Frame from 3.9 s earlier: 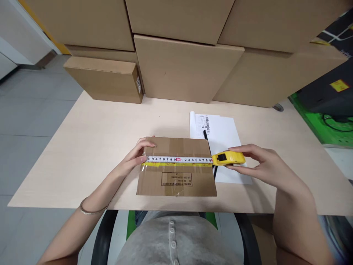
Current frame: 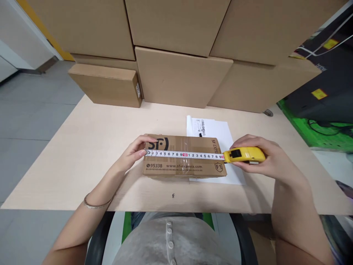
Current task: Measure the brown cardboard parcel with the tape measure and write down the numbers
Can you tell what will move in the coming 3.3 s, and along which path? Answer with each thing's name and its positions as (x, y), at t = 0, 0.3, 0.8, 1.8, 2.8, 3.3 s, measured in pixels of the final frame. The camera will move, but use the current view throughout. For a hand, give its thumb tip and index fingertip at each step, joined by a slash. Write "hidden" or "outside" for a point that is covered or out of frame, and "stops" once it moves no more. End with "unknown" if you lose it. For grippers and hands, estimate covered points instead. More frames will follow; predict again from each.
brown SF Express cardboard parcel with yellow tape: (185, 157) (186, 157) (176, 160) (173, 164) stops
yellow tape measure: (245, 155) (244, 153) (201, 157) (182, 127) (199, 126) (200, 126)
left hand: (144, 151)/(153, 143) (145, 152)/(155, 142) (145, 160)/(154, 148) (144, 129)/(162, 124) (154, 129)/(162, 127) (153, 129)/(161, 127)
right hand: (232, 163)/(235, 150) (231, 160)/(232, 148) (192, 166)/(187, 151) (176, 135)/(178, 118) (193, 135)/(192, 124) (193, 135)/(192, 124)

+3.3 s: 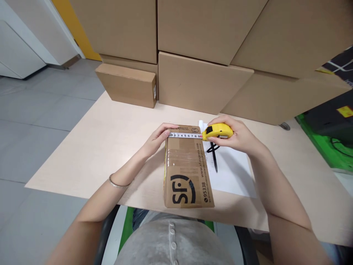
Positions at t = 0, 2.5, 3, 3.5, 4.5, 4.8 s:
brown SF Express cardboard parcel with yellow tape: (187, 166) (181, 165) (180, 165) (179, 170) (180, 173) (179, 173)
yellow tape measure: (218, 132) (193, 160) stops
black pen: (214, 157) (214, 157) (214, 157) (214, 157) (241, 150) (241, 153)
left hand: (170, 130)/(177, 128) (160, 144)/(163, 142) (161, 144)/(163, 142) (160, 146)/(161, 145) (162, 141)/(170, 143) (160, 141)/(169, 144)
right hand: (209, 140)/(209, 128) outside outside (224, 225)/(230, 216) (216, 148)/(220, 153) (215, 150)/(223, 156)

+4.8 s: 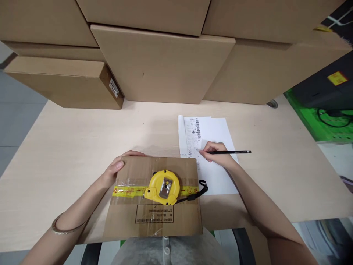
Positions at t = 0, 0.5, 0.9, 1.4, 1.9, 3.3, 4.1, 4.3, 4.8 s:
black pen: (226, 152) (224, 150) (225, 150) (225, 150) (226, 149) (226, 150) (225, 141) (213, 139) (198, 152)
left hand: (125, 161)/(142, 156) (124, 161)/(142, 157) (125, 161)/(142, 157) (124, 163)/(142, 158) (125, 161)/(142, 157) (126, 161)/(143, 157) (125, 161)/(142, 156) (124, 161)/(138, 146) (110, 173)/(130, 165)
right hand: (198, 152)/(208, 155) (198, 151)/(207, 156) (198, 152)/(208, 156) (197, 151)/(208, 156) (198, 151)/(208, 155) (197, 152)/(208, 156) (203, 144)/(212, 152) (204, 144)/(217, 157) (197, 149)/(203, 147)

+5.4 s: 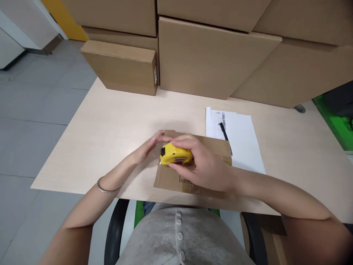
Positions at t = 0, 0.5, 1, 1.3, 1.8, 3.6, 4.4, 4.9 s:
brown SF Express cardboard parcel with yellow tape: (190, 165) (194, 166) (194, 163) (194, 164) (194, 164) (215, 154) (207, 154) (210, 153)
yellow tape measure: (176, 155) (195, 156) (254, 169) (253, 169) (200, 161) hidden (228, 148) (284, 156)
left hand: (155, 135)/(174, 140) (164, 156)/(176, 144) (164, 156)/(175, 142) (163, 156)/(174, 142) (161, 155)/(173, 142) (154, 158)/(175, 126) (171, 149)/(178, 138) (169, 146)/(175, 137)
right hand: (172, 166)/(167, 147) (193, 165)/(187, 152) (251, 178)/(264, 165) (247, 176)/(247, 155) (199, 169)/(196, 161) unknown

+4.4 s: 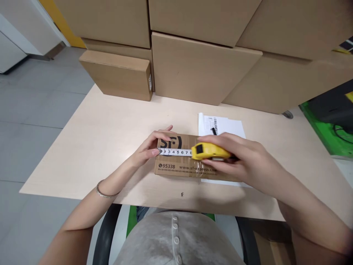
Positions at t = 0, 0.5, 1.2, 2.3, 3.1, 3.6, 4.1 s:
yellow tape measure: (212, 152) (265, 159) (239, 158) (230, 123) (190, 118) (232, 125) (231, 126)
left hand: (159, 152)/(168, 142) (158, 149)/(165, 141) (157, 151)/(166, 140) (158, 177)/(173, 150) (174, 117)/(179, 119) (178, 122)/(182, 120) (179, 122)/(182, 120)
right hand: (207, 160)/(196, 141) (259, 166)/(256, 150) (239, 166)/(235, 149) (218, 130)/(227, 113) (185, 127)/(183, 113) (224, 134)/(224, 119) (222, 135)/(222, 119)

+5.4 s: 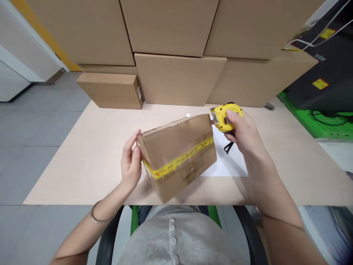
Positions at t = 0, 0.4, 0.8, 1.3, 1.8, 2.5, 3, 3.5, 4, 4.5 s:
brown SF Express cardboard parcel with yellow tape: (178, 155) (176, 156) (174, 158) stops
yellow tape measure: (227, 118) (218, 142) (184, 158) (177, 160) stops
black pen: (202, 136) (202, 136) (202, 136) (202, 136) (208, 131) (230, 135) stops
right hand: (221, 111)/(221, 118) (213, 135)/(218, 141) (180, 151)/(183, 145) (214, 124)/(213, 131) (208, 139)/(215, 147) (206, 142)/(213, 143) stops

